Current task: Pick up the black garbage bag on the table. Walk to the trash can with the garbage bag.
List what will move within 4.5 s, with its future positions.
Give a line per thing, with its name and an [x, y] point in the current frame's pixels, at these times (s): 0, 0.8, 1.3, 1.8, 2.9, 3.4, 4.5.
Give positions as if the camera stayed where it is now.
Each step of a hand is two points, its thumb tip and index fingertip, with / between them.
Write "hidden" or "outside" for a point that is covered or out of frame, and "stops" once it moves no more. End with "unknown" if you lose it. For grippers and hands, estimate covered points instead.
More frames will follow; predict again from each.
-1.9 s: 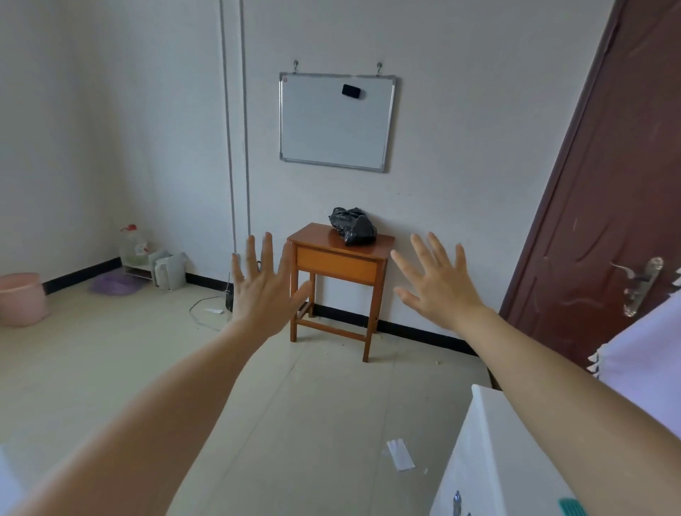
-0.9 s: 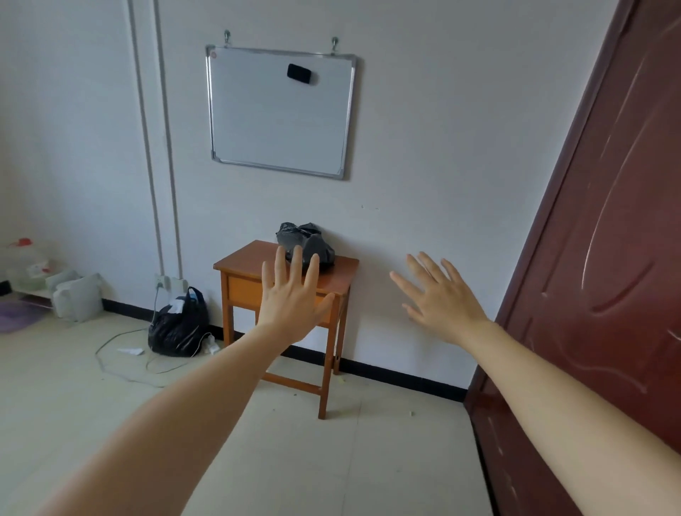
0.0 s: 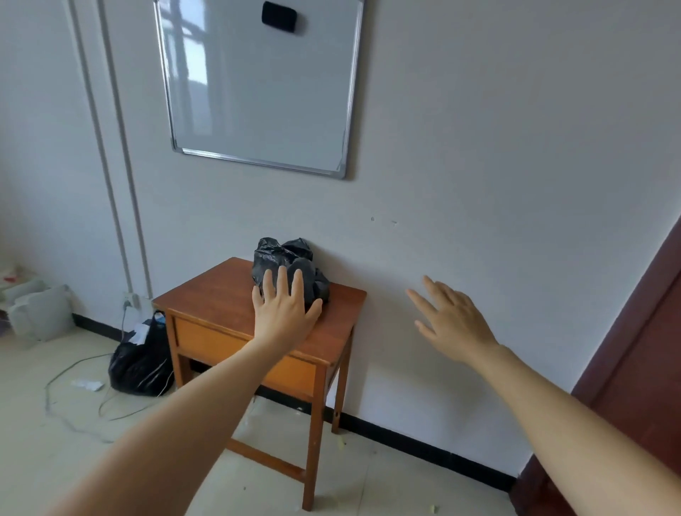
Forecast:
black garbage bag: [291, 268] [291, 268] [288, 282] [300, 308] [334, 321] [307, 335] [69, 456]
left hand: [317, 297]/[297, 266] [296, 270]/[279, 262] [321, 291]/[306, 284] [332, 319]/[316, 322] [298, 322]/[297, 325] [271, 328]/[269, 328] outside
right hand: [416, 317]/[409, 283] [352, 275]/[344, 260] [348, 278]/[340, 265] [311, 282]/[300, 274] [315, 304]/[311, 305] [288, 296]/[284, 297] [77, 359]/[79, 363]

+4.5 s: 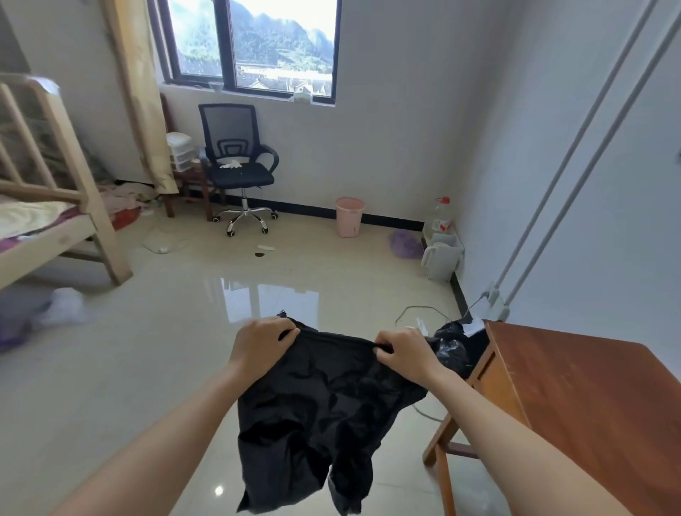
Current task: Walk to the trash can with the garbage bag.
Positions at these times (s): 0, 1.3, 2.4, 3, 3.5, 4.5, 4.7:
black garbage bag: [325, 404] [309, 209] [350, 167] [356, 153] [360, 150] [350, 182] [348, 201]
left hand: [293, 325]/[292, 330] [304, 193]/[302, 199] [343, 167]/[341, 172] [348, 163]/[345, 167] [346, 166]/[344, 169] [340, 198]/[339, 200] [339, 215]/[338, 217]
right hand: [377, 343]/[378, 345] [346, 210]/[348, 212] [374, 177]/[374, 179] [373, 166]/[374, 168] [371, 168]/[371, 169] [362, 204]/[362, 204] [359, 220]/[359, 219]

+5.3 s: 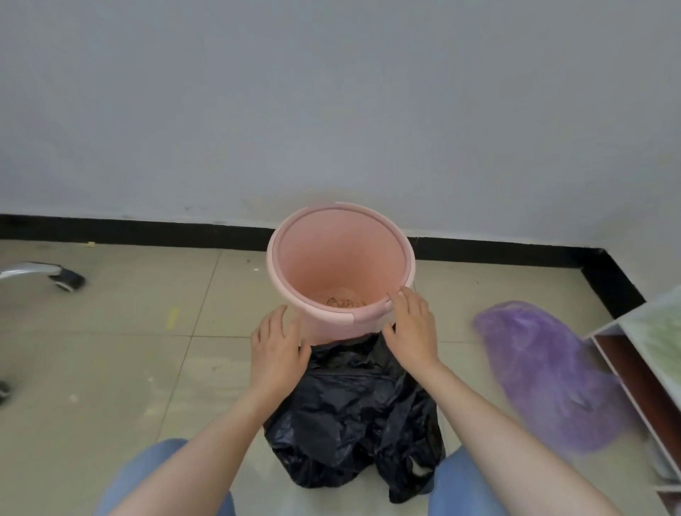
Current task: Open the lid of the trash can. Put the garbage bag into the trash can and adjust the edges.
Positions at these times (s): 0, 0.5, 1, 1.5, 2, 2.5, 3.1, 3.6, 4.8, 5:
black garbage bag: [353, 415] [353, 415] [353, 415] [353, 415] [353, 415] [353, 415] [353, 415] [348, 424] [341, 433] [333, 464]
pink ring lid of the trash can: [340, 262] [332, 272] [331, 269] [321, 215] [327, 154] [338, 144] stops
left hand: [300, 345]/[295, 314] [289, 344]/[273, 300] [289, 354]/[274, 301] [280, 351]/[277, 299] [274, 348]/[278, 297] [276, 352]/[280, 300] [298, 367]/[267, 321] [332, 502]/[325, 426] [281, 467]/outside [279, 445]/[278, 480]
right hand: [393, 320]/[389, 289] [324, 332]/[321, 321] [330, 326]/[329, 321] [334, 224]/[329, 223] [369, 123]/[359, 91] [378, 163]/[373, 124] [405, 319]/[403, 297] [398, 440]/[383, 395] [319, 409]/[329, 371] [312, 428]/[329, 386]

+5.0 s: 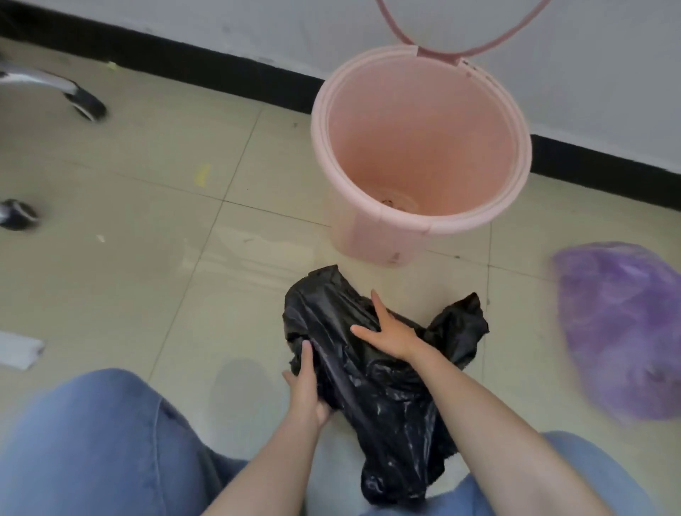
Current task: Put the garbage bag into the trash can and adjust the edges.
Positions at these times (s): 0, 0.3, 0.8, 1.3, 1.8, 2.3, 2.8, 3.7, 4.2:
black garbage bag: [375, 378] [333, 372] hidden hidden [523, 64] outside hidden outside hidden
left hand: [309, 335]/[301, 363] [300, 293]/[253, 315] [193, 127]/[177, 114] [416, 189]/[397, 102] [377, 180]/[355, 181] [371, 66]/[343, 27] [362, 69]/outside [348, 133]/[349, 135] [398, 154]/[416, 128]
right hand: [347, 327]/[370, 287] [322, 332]/[335, 279] [292, 195]/[285, 106] [444, 141]/[472, 94] [411, 153]/[415, 169] [453, 141]/[449, 149] [469, 209]/[455, 157] [564, 88]/[553, 71] [527, 89]/[528, 101]

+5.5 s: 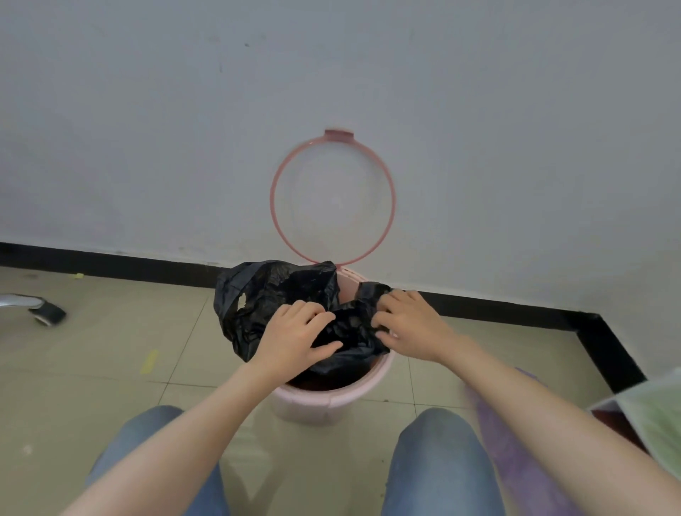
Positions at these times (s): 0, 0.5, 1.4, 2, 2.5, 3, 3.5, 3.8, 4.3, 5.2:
black garbage bag: [309, 317] [310, 317] [312, 310] [311, 322] [313, 333] [314, 329] [312, 332] [308, 334] [317, 335] [323, 336]
left hand: [334, 350]/[327, 324] [299, 356]/[316, 334] [274, 310]/[286, 313] [294, 375]/[282, 380] [307, 396]/[275, 430] [324, 408]/[309, 356] [325, 399]/[291, 346] [330, 409]/[287, 352] [261, 341]/[233, 307] [228, 338]/[226, 351]
right hand: [378, 330]/[375, 322] [404, 326]/[410, 322] [420, 301]/[407, 303] [383, 381]/[397, 377] [418, 377]/[410, 379] [377, 359]/[380, 337] [402, 334]/[412, 321] [357, 360]/[359, 331] [330, 398]/[320, 376] [320, 406]/[319, 409]

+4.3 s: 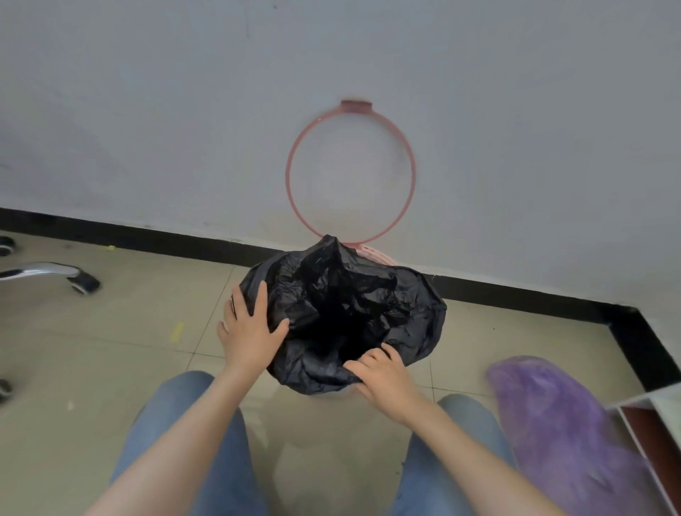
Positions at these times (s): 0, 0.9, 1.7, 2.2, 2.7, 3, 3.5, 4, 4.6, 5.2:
black garbage bag: [340, 315] [347, 317] [362, 320] [361, 330] [328, 366] [330, 367] [329, 373] [334, 395] [340, 401] [341, 389]
pink trash can: [375, 255] [375, 255] [360, 254] [364, 257] [360, 288] [360, 288] [328, 279] [334, 292] [340, 400] [341, 391]
pink ring lid of the trash can: [351, 176] [351, 176] [351, 176] [351, 176] [319, 202] [319, 203] [321, 202] [343, 217] [344, 224] [336, 219]
left hand: [285, 318]/[258, 284] [253, 314]/[251, 326] [315, 303]/[289, 277] [301, 311]/[289, 285] [275, 317]/[257, 285] [292, 313]/[266, 283] [293, 309]/[269, 282] [288, 303]/[280, 302] [299, 301]/[289, 310] [290, 332]/[281, 333]
right hand: [352, 377]/[342, 355] [342, 385]/[341, 388] [338, 417]/[327, 382] [424, 329]/[427, 299] [416, 319]/[425, 308] [403, 310]/[397, 312] [410, 306]/[404, 304] [381, 301]/[376, 297] [385, 318]/[383, 318] [397, 337]/[395, 311]

